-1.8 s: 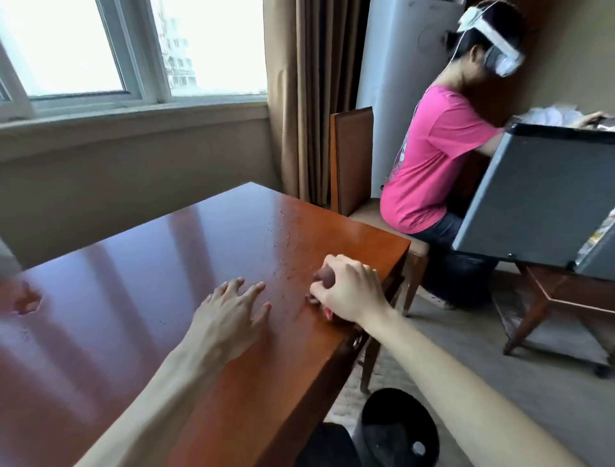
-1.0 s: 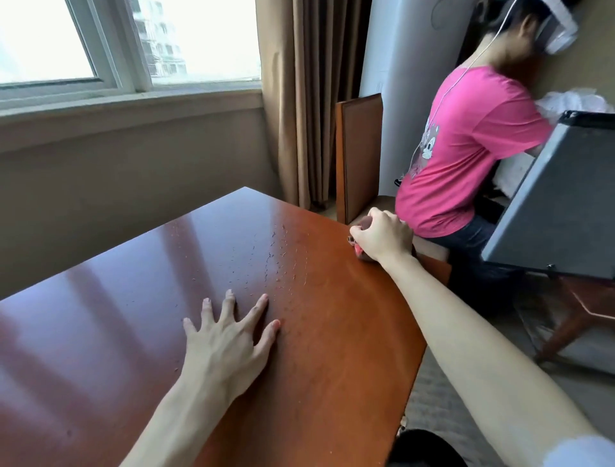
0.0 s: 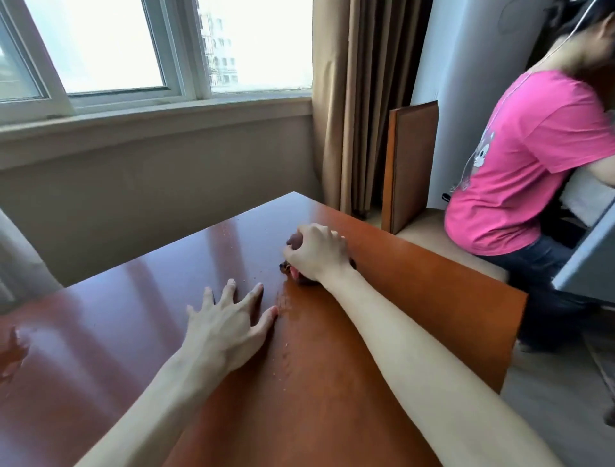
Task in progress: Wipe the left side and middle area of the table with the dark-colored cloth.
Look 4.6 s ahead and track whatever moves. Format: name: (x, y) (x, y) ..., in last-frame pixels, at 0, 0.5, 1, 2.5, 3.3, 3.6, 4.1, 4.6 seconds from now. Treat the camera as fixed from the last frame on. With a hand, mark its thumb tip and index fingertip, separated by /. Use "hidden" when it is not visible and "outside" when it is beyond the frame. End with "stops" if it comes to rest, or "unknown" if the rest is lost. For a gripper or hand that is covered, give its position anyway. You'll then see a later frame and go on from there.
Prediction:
dark brown cloth: (302, 258) (290, 257) (160, 370) (459, 303) (468, 284) (446, 332) (413, 344) (362, 440)
left hand: (274, 306)/(260, 281) (260, 296)/(253, 278) (133, 343)/(127, 318) (357, 369)/(343, 324) (356, 350)/(339, 312) (356, 349)/(340, 311) (343, 353)/(338, 320) outside
right hand: (287, 249)/(294, 246) (277, 249)/(289, 246) (136, 370)/(157, 354) (442, 290)/(454, 288) (450, 273)/(460, 271) (435, 322)/(447, 318) (395, 331)/(403, 325) (338, 416)/(358, 391)

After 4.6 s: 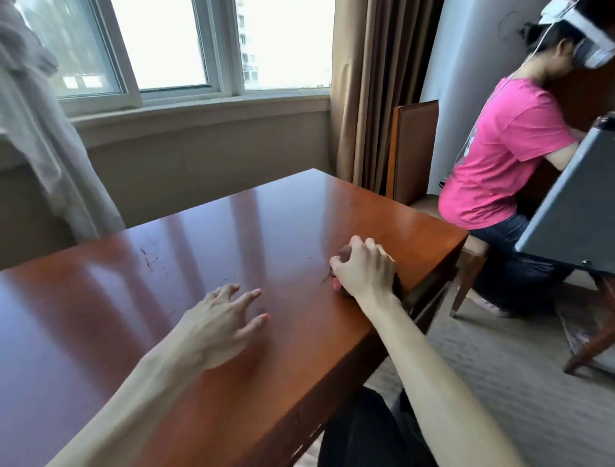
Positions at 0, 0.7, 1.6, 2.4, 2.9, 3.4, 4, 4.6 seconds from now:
dark brown cloth: (348, 272) (274, 281) (205, 254) (168, 410) (52, 305) outside outside outside
left hand: (265, 311)/(261, 283) (230, 298)/(223, 277) (179, 263)/(173, 247) outside/(25, 463) outside outside outside outside
right hand: (336, 256)/(348, 252) (253, 268)/(265, 262) (184, 247)/(198, 244) (125, 415)/(139, 394) (10, 292)/(32, 289) outside outside outside

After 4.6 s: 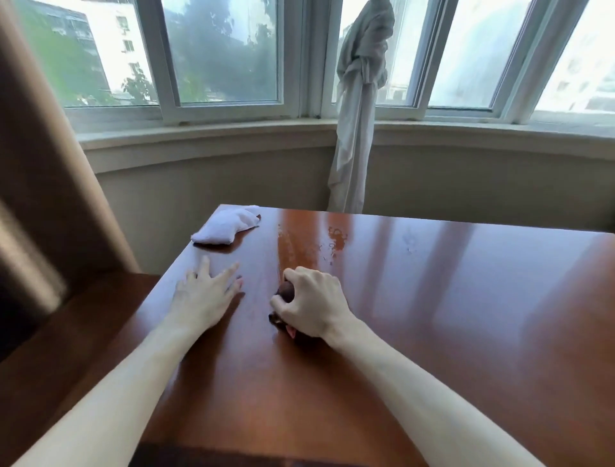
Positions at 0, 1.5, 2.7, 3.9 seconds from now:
dark brown cloth: (292, 308) (304, 381) (223, 386) (418, 342)
left hand: (241, 282)/(236, 265) (260, 342)/(261, 318) (170, 355)/(179, 332) (421, 376)/(434, 297)
right hand: (276, 298)/(295, 298) (289, 384)/(313, 379) (201, 395)/(218, 388) (419, 354)/(430, 299)

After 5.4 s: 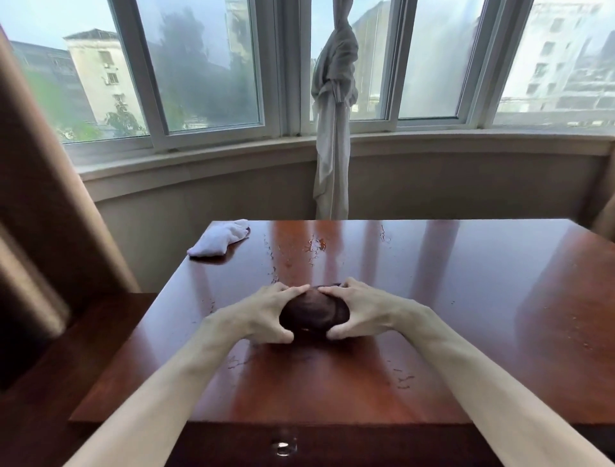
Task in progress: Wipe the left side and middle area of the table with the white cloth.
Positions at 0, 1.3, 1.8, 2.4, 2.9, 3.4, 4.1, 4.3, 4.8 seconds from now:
dark brown cloth: (313, 311) (273, 223) stops
white cloth: (218, 238) (218, 238) (218, 238) (217, 245) (209, 252) (218, 233) (156, 390) (176, 310) (159, 358)
left hand: (287, 332)/(307, 285) (265, 227)/(263, 207) (202, 253)/(199, 238) (193, 262)/(192, 254) (190, 260)/(191, 254) (187, 260)/(190, 256) (114, 319)/(128, 318) (78, 369)/(87, 354) (48, 388)/(63, 368)
right hand: (329, 332)/(320, 288) (282, 229)/(277, 211) (227, 227)/(234, 229) (207, 230)/(217, 228) (195, 241)/(187, 235) (204, 221)/(202, 222) (108, 375)/(104, 375) (158, 293)/(154, 291) (123, 341)/(126, 325)

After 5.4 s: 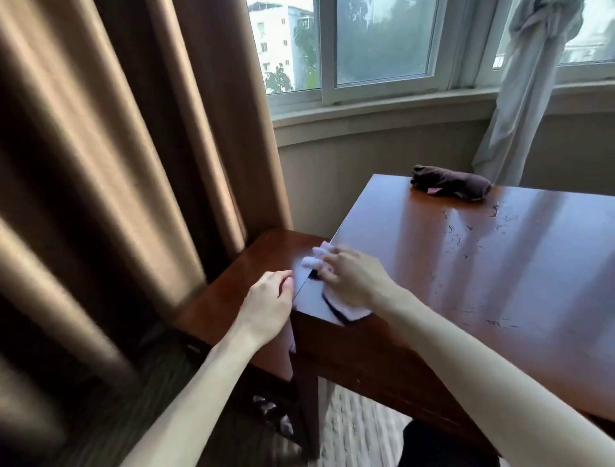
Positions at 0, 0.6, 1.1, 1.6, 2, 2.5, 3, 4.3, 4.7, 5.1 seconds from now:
white cloth: (341, 287) (389, 223) (392, 208) (403, 265) (386, 203) (372, 218) (371, 303) (366, 319) (394, 298) (405, 230)
left hand: (288, 278)/(291, 270) (368, 220)/(364, 206) (372, 220)/(367, 206) (365, 223)/(357, 214) (367, 220)/(358, 206) (352, 215)/(351, 205) (301, 291)/(307, 265) (324, 275)/(323, 260) (354, 261)/(350, 256) (365, 231)/(358, 219)
right hand: (326, 264)/(313, 254) (383, 207)/(381, 202) (385, 196)/(377, 195) (386, 244)/(378, 234) (377, 189)/(374, 194) (355, 205)/(348, 201) (350, 292)/(327, 276) (338, 302)/(326, 284) (374, 279)/(358, 263) (393, 212)/(389, 205)

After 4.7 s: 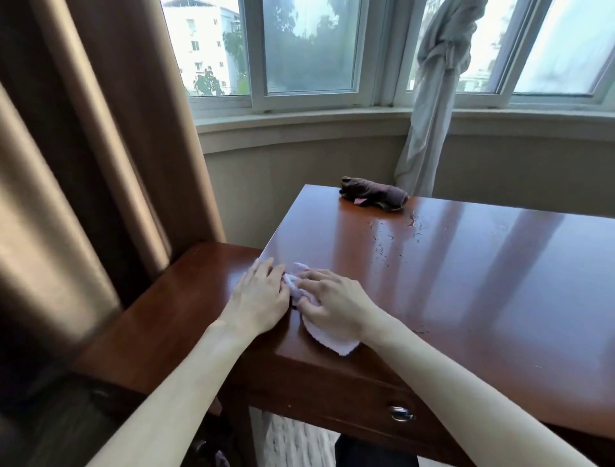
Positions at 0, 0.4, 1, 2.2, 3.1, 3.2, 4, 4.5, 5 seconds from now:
white cloth: (323, 314) (335, 242) (305, 254) (380, 297) (359, 225) (360, 232) (386, 229) (405, 245) (407, 235)
left hand: (283, 278)/(280, 271) (296, 244)/(289, 232) (272, 240)/(275, 235) (317, 282)/(318, 262) (318, 240)/(313, 223) (319, 241)/(312, 223) (318, 241)/(314, 223) (341, 209)/(341, 195) (368, 195)/(374, 179)
right hand: (303, 296)/(287, 279) (323, 224)/(319, 216) (285, 240)/(275, 232) (372, 276)/(362, 266) (346, 213)/(344, 212) (346, 221)/(342, 218) (377, 215)/(366, 212) (395, 230)/(381, 224) (395, 218)/(386, 214)

